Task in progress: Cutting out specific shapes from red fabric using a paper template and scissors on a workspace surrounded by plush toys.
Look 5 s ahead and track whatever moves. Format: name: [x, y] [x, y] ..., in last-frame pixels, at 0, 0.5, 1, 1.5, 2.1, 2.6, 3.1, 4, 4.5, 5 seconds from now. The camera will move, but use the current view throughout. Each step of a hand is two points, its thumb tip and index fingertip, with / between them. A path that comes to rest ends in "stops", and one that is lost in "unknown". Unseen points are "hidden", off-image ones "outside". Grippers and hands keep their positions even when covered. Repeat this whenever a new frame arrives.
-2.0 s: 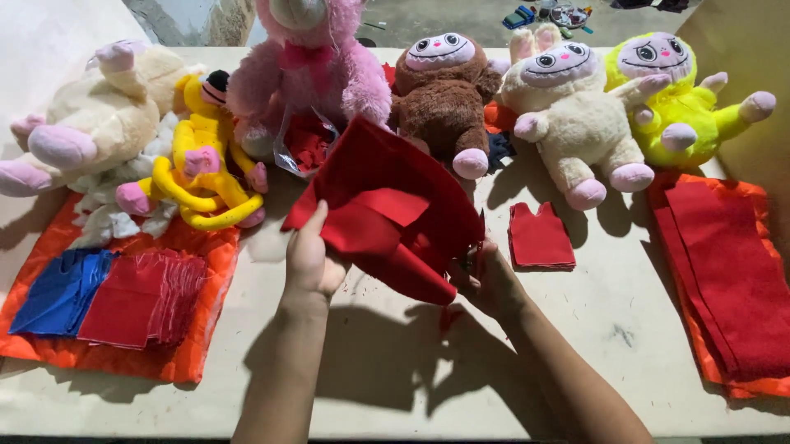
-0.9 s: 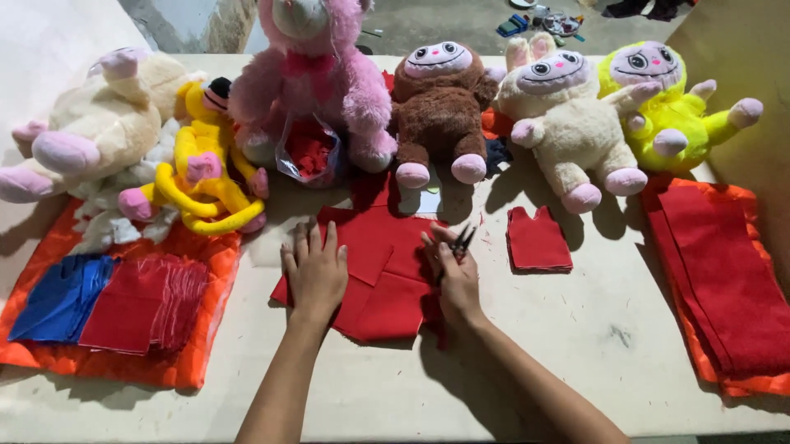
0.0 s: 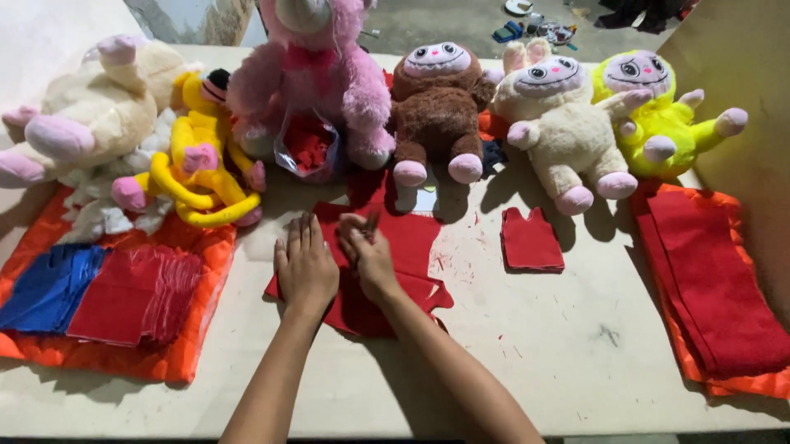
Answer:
red fabric sheet: [370, 274] [360, 269] [363, 269] [365, 268] [365, 268] [365, 268] [365, 268] [366, 267] [374, 276] [338, 281]
small thread scissors: [369, 227] [418, 215] [458, 221] [474, 222] [417, 226] [463, 218] [430, 239] [445, 285] [465, 265] [491, 256]
left hand: [324, 246]/[314, 218] [323, 245]/[313, 218] [323, 244]/[312, 218] [323, 244]/[313, 218] [324, 244]/[314, 219] [323, 244]/[310, 222] [319, 244]/[298, 225] [302, 247]/[293, 252] [384, 292]/[365, 259] [252, 252]/[237, 229]
right hand: [351, 227]/[349, 213] [402, 205]/[396, 194] [446, 217]/[444, 204] [454, 221]/[456, 207] [436, 239]/[424, 214] [455, 232]/[460, 206] [441, 255]/[439, 222] [450, 298]/[450, 285] [469, 280]/[463, 270] [476, 275]/[475, 252]

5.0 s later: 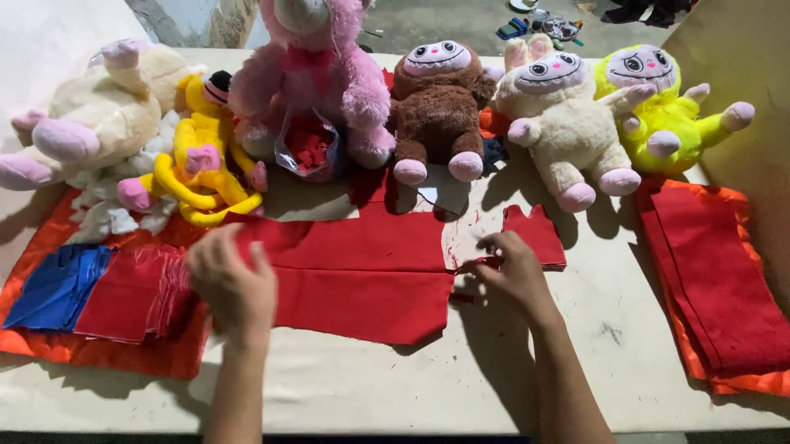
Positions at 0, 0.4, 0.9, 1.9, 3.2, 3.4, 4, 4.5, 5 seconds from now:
red fabric sheet: [339, 276] [323, 268] [323, 269] [327, 267] [322, 266] stops
small thread scissors: [492, 252] [495, 272] [509, 261] [461, 301] stops
red fabric trimmings: [475, 264] [450, 238] stops
left hand: [254, 248]/[239, 225] [410, 273]/[407, 237] [444, 311]/[446, 269] [434, 251]/[412, 216] [449, 289]/[411, 220] stops
right hand: [477, 271]/[476, 248] [493, 286]/[488, 277] [492, 262]/[500, 255] [468, 293]/[478, 325] [465, 289]/[467, 321] [466, 293]/[470, 318] stops

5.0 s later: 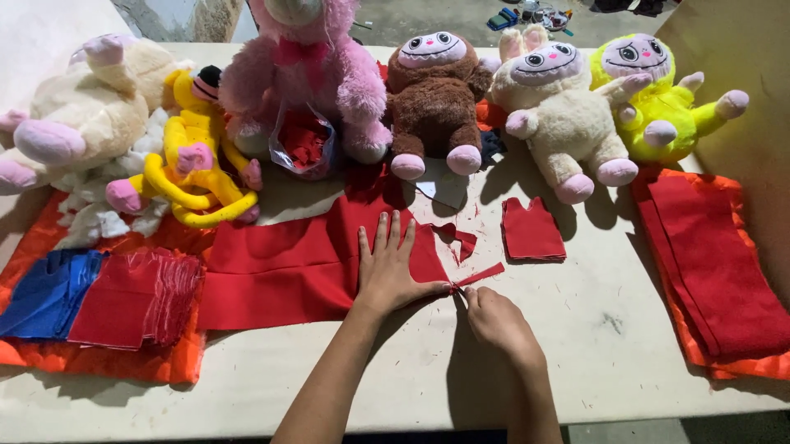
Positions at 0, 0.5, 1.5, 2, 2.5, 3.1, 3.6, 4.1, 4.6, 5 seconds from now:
red fabric sheet: [321, 268] [322, 267] [321, 266] [323, 266] [324, 267] [324, 267] [319, 266] [314, 270] [324, 265] [344, 270]
small thread scissors: [462, 295] [443, 251] [432, 226] [467, 214] [502, 199] [448, 235] [415, 188] [294, 102] [471, 194] [467, 230]
red fabric trimmings: [460, 241] [460, 241] [458, 239] [457, 238] [482, 222] [434, 239] [421, 210] [310, 136] hidden hidden
left hand: [452, 288]/[413, 221] [446, 288]/[414, 221] [405, 285]/[413, 221] [453, 279]/[416, 221] [462, 280]/[443, 233] [425, 253]/[422, 247] [413, 247]/[411, 236] [404, 257]/[401, 248] [440, 259]/[437, 257] [449, 262]/[438, 247]
right hand: [470, 290]/[475, 312] [450, 248]/[458, 265] [434, 219]/[441, 231] [452, 226]/[466, 213] [486, 205]/[489, 197] [440, 251]/[432, 243] [418, 201]/[419, 192] [309, 124]/[317, 113] [463, 201]/[464, 198] [450, 248]/[448, 236]

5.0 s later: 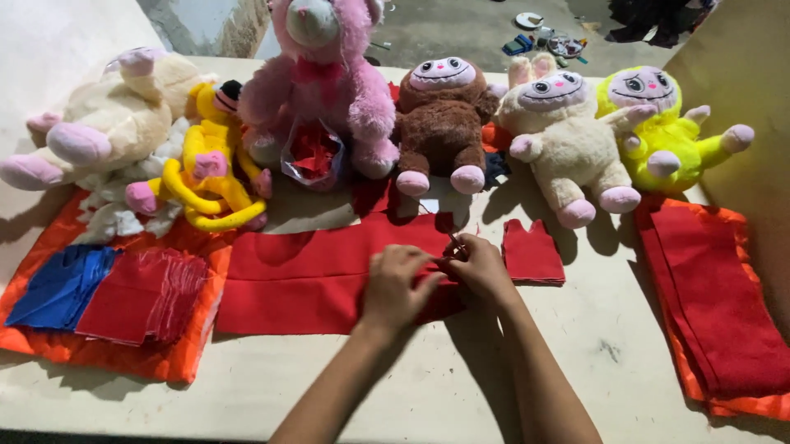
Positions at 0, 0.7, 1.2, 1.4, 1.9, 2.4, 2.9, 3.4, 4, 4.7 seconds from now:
red fabric sheet: [338, 277] [359, 294] [357, 313] stops
small thread scissors: [457, 245] [462, 269] [479, 220] [479, 220] [478, 217] [477, 213] stops
white paper template: [442, 205] [442, 205] [442, 205] [442, 205] [435, 203] [420, 201] [426, 226] [405, 215] [423, 224] [430, 255]
left hand: [442, 277]/[432, 261] [372, 332]/[368, 333] [431, 312]/[412, 260] [424, 310]/[402, 253] [422, 315]/[403, 251] [403, 289]/[393, 255] [410, 236]/[412, 231] [378, 220]/[376, 214] [395, 224]/[394, 216] [446, 288]/[446, 264]
right hand: [445, 264]/[444, 251] [461, 297]/[468, 279] [476, 243]/[486, 226] [479, 242]/[491, 230] [444, 217]/[447, 211] [436, 217]/[442, 214] [425, 247]/[422, 241] [448, 237]/[442, 220] [452, 227]/[452, 222] [453, 243]/[461, 247]

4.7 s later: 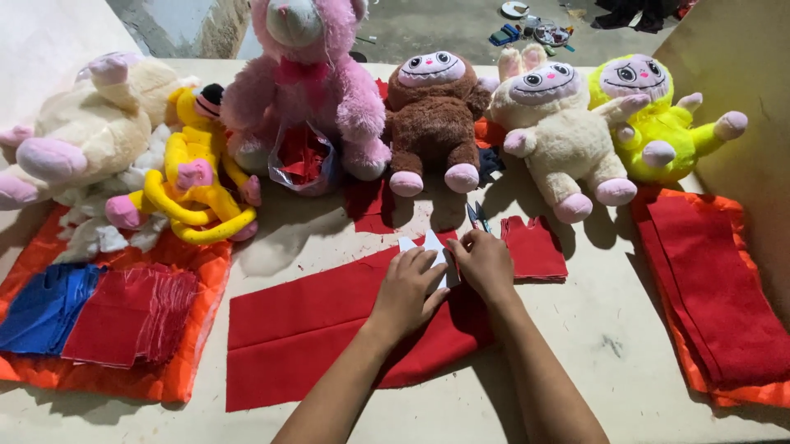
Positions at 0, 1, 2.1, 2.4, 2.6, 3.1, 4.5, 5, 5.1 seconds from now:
small yellow chalk: hidden hidden hidden hidden hidden hidden [487, 254] [462, 248] [461, 250]
right hand: [451, 244]/[459, 248] [491, 238]/[476, 219] [471, 230]/[469, 224] [466, 230]/[462, 226] [479, 229]/[475, 221] [460, 232]/[453, 232] [492, 265]/[483, 256] [464, 245]/[463, 243] [465, 251]/[465, 250]

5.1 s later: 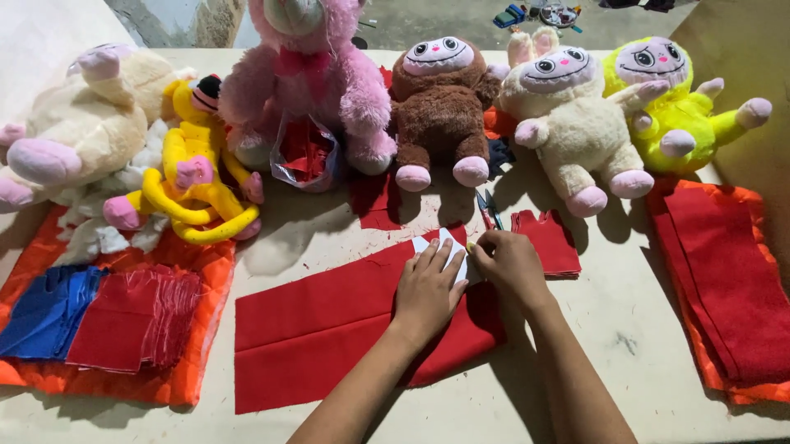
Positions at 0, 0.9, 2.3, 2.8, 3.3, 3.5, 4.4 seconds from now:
small yellow chalk: [470, 244] [470, 244] [458, 233] [455, 229] [451, 225] [455, 216] [495, 241]
left hand: [465, 280]/[462, 252] [465, 281]/[463, 254] [453, 284]/[458, 256] [451, 288]/[457, 257] [442, 291]/[447, 272] [455, 286]/[455, 262] [461, 277]/[463, 254]
right hand: [474, 246]/[474, 245] [475, 246]/[474, 250] [462, 235]/[466, 236] [465, 239]/[468, 241] [456, 229]/[457, 233] [458, 222]/[460, 221] [499, 246]/[499, 241]

